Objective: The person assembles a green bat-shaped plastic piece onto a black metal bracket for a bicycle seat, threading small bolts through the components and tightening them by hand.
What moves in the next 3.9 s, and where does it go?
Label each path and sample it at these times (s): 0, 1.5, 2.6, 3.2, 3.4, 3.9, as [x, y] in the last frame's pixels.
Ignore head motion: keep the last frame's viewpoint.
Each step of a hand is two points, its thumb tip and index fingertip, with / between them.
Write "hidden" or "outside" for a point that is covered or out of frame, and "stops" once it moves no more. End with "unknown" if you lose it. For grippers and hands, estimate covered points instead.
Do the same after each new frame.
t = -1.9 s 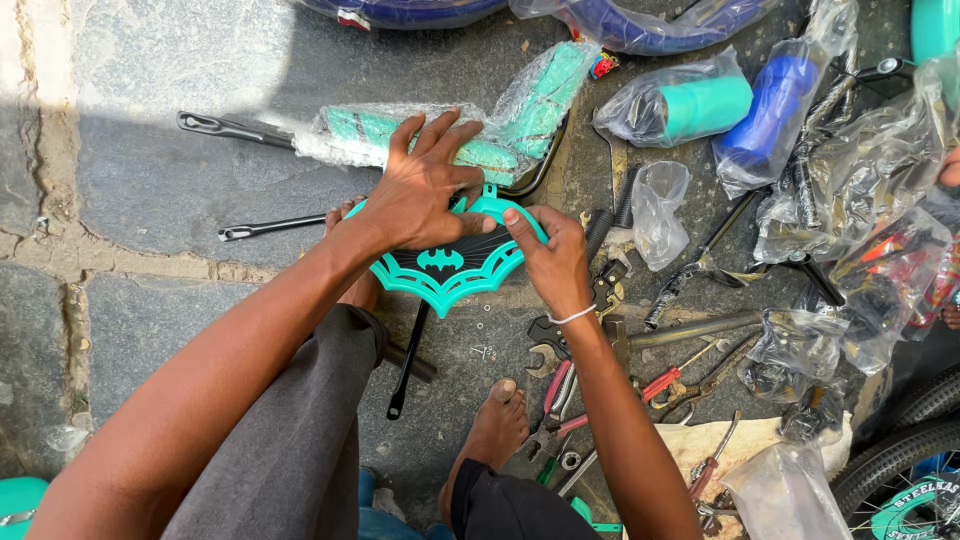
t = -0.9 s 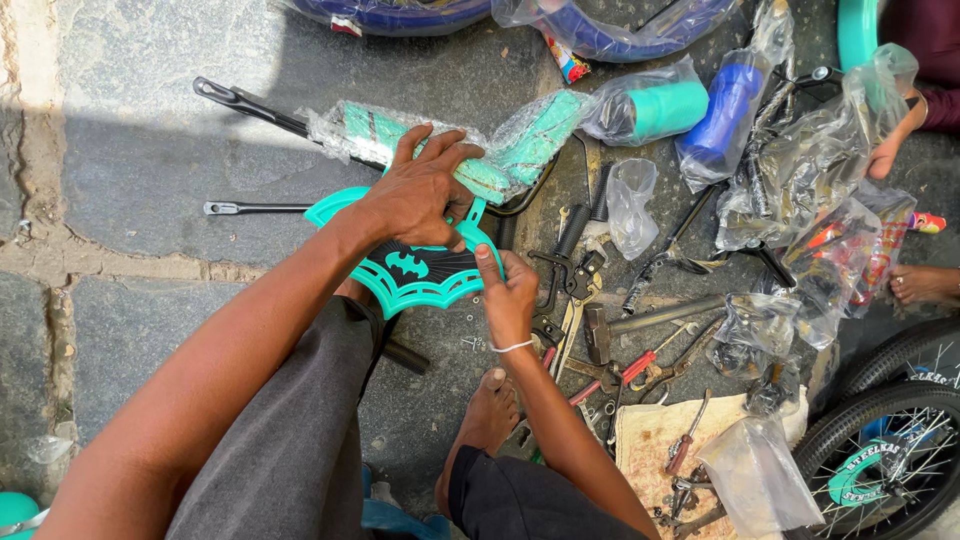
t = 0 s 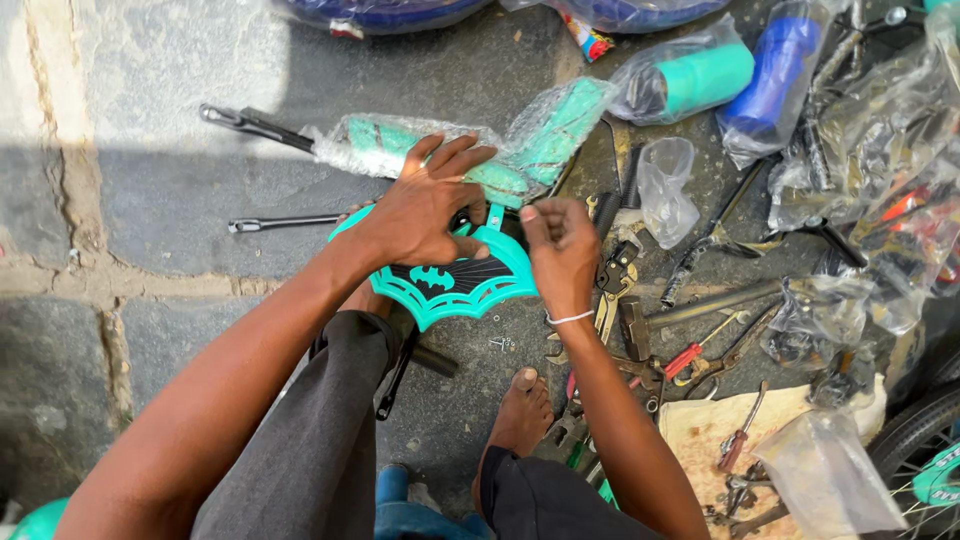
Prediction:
green bat-shaped plastic panel: [438, 270] [443, 261] [428, 251] [435, 255] [435, 249] [435, 247]
left hand: [477, 260]/[463, 228] [491, 214]/[455, 203] [472, 210]/[459, 200] [471, 213]/[457, 206] [476, 208]/[463, 210] [479, 206]/[466, 210]
right hand: [528, 214]/[535, 213] [484, 234]/[468, 216] [493, 228]/[468, 208] [510, 255]/[503, 250] [525, 350]/[522, 332] [498, 351]/[506, 336]

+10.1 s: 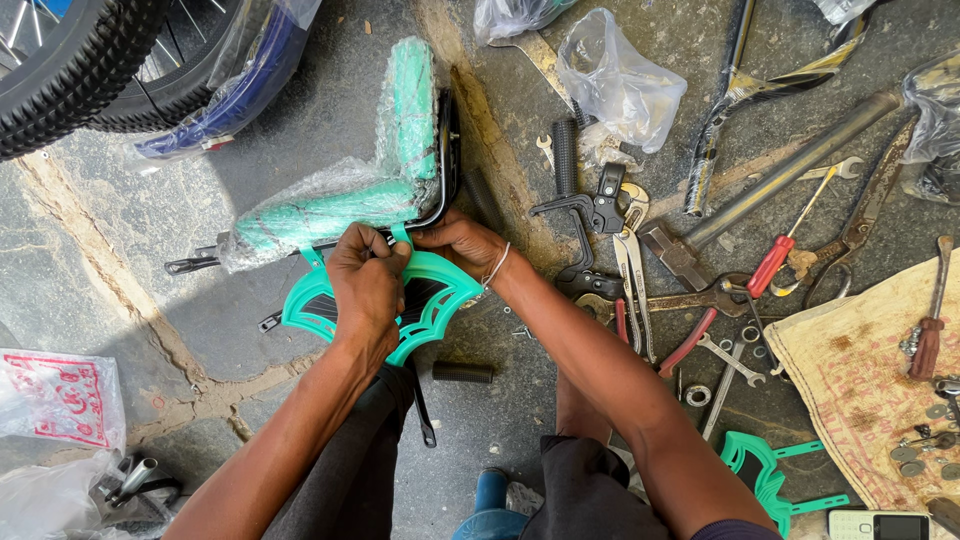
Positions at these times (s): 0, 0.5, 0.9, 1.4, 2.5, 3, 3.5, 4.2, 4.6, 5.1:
right hand: [416, 238]/[395, 223] [416, 238]/[396, 223] [413, 232]/[394, 239] [416, 234]/[398, 236] [454, 219]/[423, 229] [415, 233]/[397, 229] [421, 233]/[405, 234] [420, 234]/[401, 241] stops

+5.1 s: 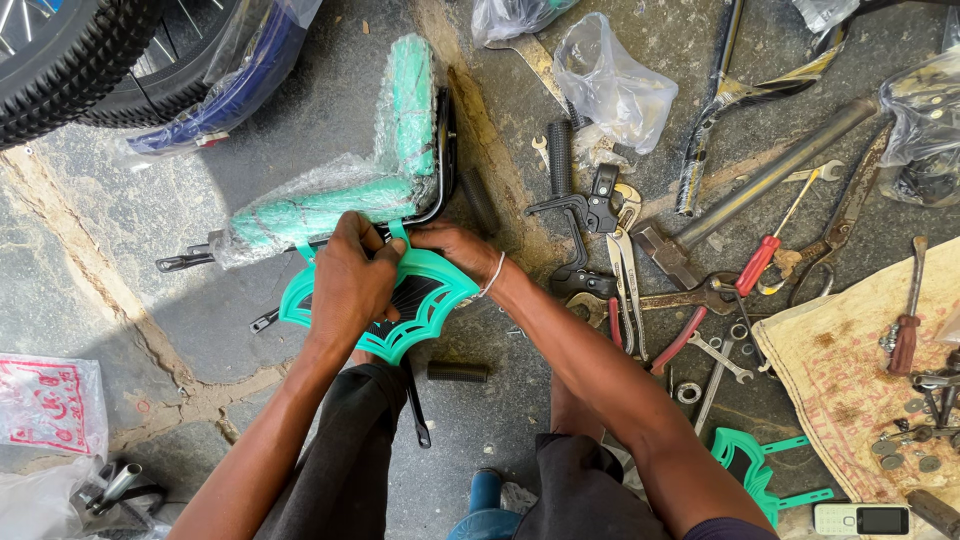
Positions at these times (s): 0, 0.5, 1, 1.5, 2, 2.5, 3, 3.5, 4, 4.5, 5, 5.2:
bubble-wrapped green seat on black metal bracket: [357, 195] [357, 195] [357, 195] [357, 195] [365, 192] [354, 206] [339, 183] [343, 187] [282, 191] [79, 105] [279, 203] [250, 200]
green bat-shaped plastic panel: [377, 300] [375, 299] [374, 297] [374, 300] [350, 313] [365, 316] [364, 304] [374, 301] [328, 308] [162, 347] [377, 243] [366, 251]
black rubber handlebar grip: [478, 199] [478, 199] [478, 199] [478, 199] [478, 199] [478, 199] [478, 199] [654, 145] [705, 140] stops
black rubber handlebar grip: [458, 372] [458, 372] [458, 372] [458, 372] [458, 372] [458, 372] [458, 372] [458, 372] [471, 320] [522, 246] [598, 137] [639, 78]
left hand: [402, 240]/[377, 250] [401, 238]/[376, 249] [400, 237]/[374, 248] [401, 239]/[374, 251] [246, 253]/[269, 260] [298, 254]/[316, 259] [438, 162]/[345, 69] [463, 190]/[372, 89] [394, 172]/[288, 65] [100, 267]/[70, 185] [225, 219]/[227, 184] [173, 258]/[131, 247]
right hand: [409, 232]/[391, 240] [418, 238]/[401, 244] [418, 232]/[402, 236] [410, 235]/[397, 248] [382, 286]/[386, 266] [323, 321]/[308, 273] [554, 199]/[566, 183] [630, 153]/[665, 147] [477, 382]/[468, 354] [602, 273]/[667, 228] [484, 136]/[505, 117] [432, 178]/[440, 142]

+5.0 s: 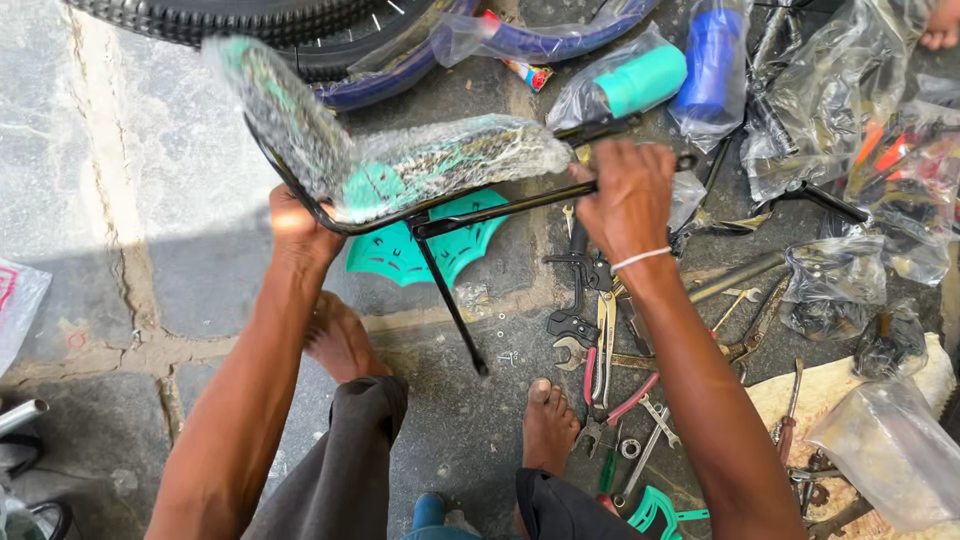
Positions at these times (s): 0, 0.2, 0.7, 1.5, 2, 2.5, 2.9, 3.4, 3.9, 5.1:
bubble-wrapped green seat on black metal bracket: [382, 172] [359, 162] [388, 186] [379, 160] [343, 194] [343, 194] [343, 194] [343, 194] [343, 194] [409, 187]
green bat-shaped plastic panel: [655, 515] [655, 515] [655, 515] [655, 515] [691, 525] outside [683, 360] [407, 177] [410, 336] [309, 185]
black rubber handlebar grip: [605, 218] [636, 191] stops
left hand: [309, 173]/[324, 149] [251, 183]/[218, 159] [448, 214]/[452, 146] [430, 194]/[437, 144] [364, 266]/[344, 229] [334, 238]/[325, 221] [335, 218]/[332, 213] [384, 233]/[403, 241] [425, 304]/[451, 308] [408, 152]/[398, 138]
right hand: [577, 171]/[598, 162] [512, 195]/[526, 174] [436, 349]/[444, 374] [573, 243]/[582, 229] [674, 502]/[723, 491] [657, 518]/[692, 495] [779, 362]/[789, 339] [572, 223]/[569, 191] [492, 326]/[471, 280] [430, 158]/[458, 149]

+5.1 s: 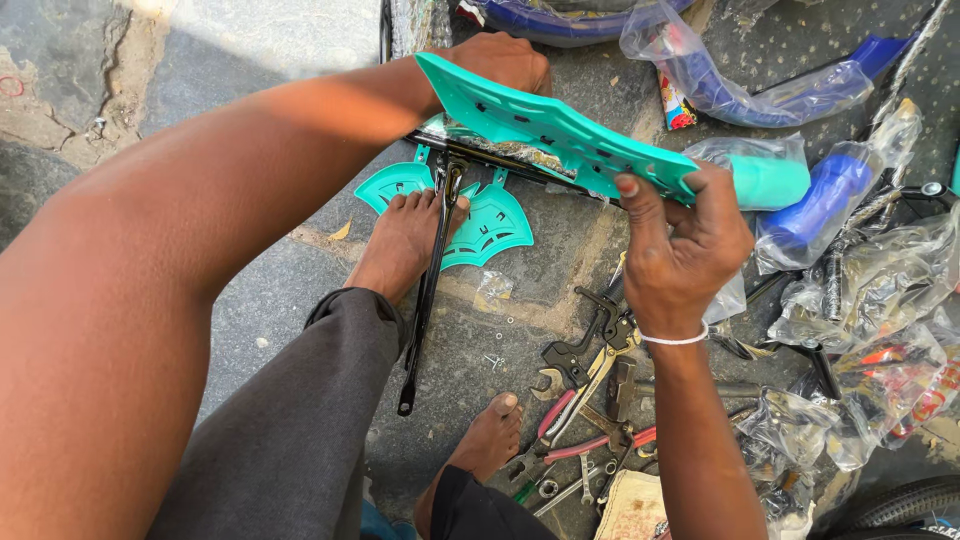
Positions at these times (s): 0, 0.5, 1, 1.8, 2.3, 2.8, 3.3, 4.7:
green bat-shaped plastic panel: [558, 135] [554, 118] [542, 126] [528, 135] [501, 130] [526, 102] stops
left hand: [528, 119]/[523, 97] [539, 112]/[542, 81] [413, 137]/[430, 96] [443, 151]/[443, 145] [428, 138]/[393, 107] [437, 127]/[440, 148] [449, 121]/[440, 139] [456, 111]/[423, 127]
right hand: [629, 174]/[661, 185] [621, 152]/[654, 155] [619, 145]/[655, 150] [602, 150]/[642, 149] [587, 155]/[600, 149] [579, 199]/[587, 182] [536, 163]/[546, 161] [544, 163]/[554, 163]

